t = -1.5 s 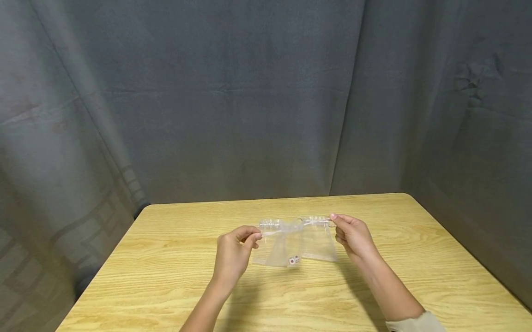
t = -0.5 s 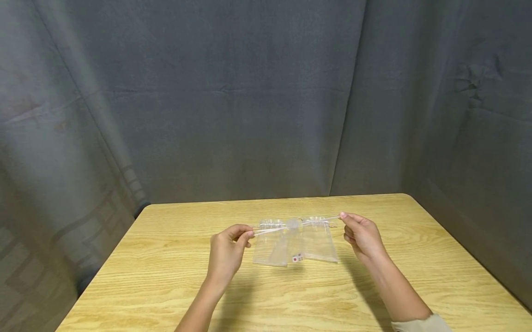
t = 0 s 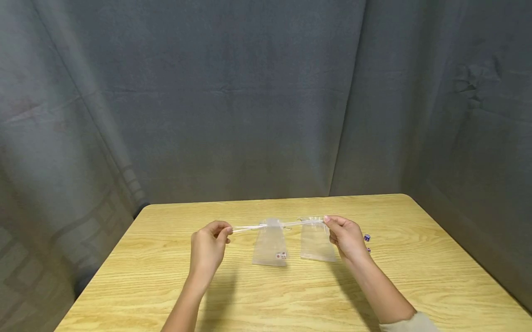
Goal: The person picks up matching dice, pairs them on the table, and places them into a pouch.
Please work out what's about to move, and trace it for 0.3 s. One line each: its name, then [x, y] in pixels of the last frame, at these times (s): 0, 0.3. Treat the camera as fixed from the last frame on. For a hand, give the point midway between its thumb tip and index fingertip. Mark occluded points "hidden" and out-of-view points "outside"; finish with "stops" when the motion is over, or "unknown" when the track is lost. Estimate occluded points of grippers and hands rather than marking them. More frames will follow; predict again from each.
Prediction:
sheer pouch with white dice: [273, 243] [251, 239]
left hand: [232, 231] [209, 225]
right hand: [328, 223] [305, 226]

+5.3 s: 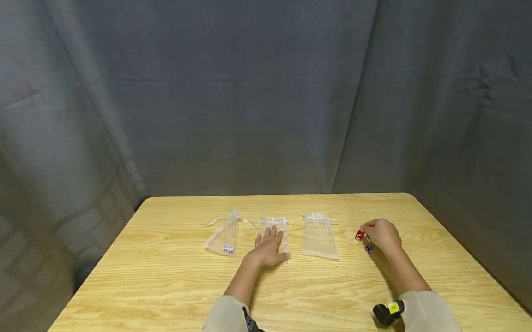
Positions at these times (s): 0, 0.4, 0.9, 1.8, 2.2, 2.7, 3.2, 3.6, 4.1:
red die: [361, 233] [360, 233] [359, 234] [350, 226] [335, 226] [318, 239] [307, 265] [306, 274] [307, 277]
right hand: [368, 229] [369, 235] [367, 236] [358, 228] [340, 228] [323, 242] [310, 269] [309, 279] [310, 280]

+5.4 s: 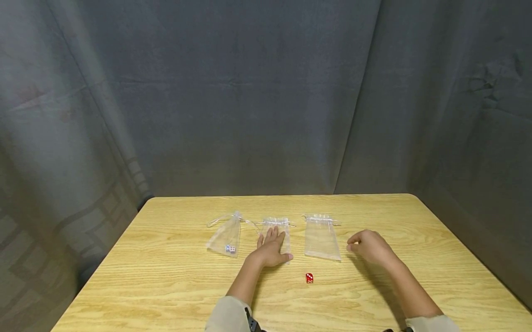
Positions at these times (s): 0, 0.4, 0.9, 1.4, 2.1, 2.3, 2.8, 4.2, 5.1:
red die: hidden hidden [359, 236] [359, 237] [346, 236] [341, 237] [326, 241] [297, 276] [299, 281]
right hand: [353, 249] [360, 239] [363, 239] [365, 240] [351, 239] [345, 240] [330, 245] [299, 282] [300, 279]

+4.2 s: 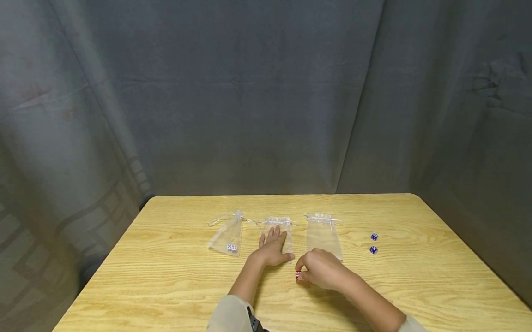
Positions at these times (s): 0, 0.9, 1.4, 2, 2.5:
right hand: [300, 282] [301, 278] [301, 268] [300, 266] [301, 258]

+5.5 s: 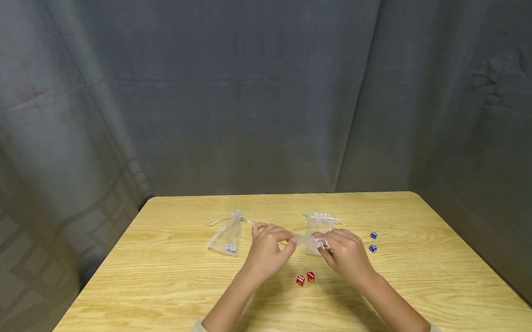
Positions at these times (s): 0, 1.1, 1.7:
sheer drawstring pouch: [308, 241] [293, 247] [293, 247]
right hand: [318, 241] [312, 278] [313, 285]

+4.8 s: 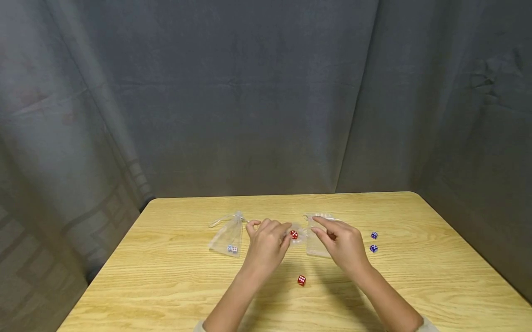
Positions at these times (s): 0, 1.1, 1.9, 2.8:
right hand: [316, 227] [317, 236] [307, 254] [303, 285]

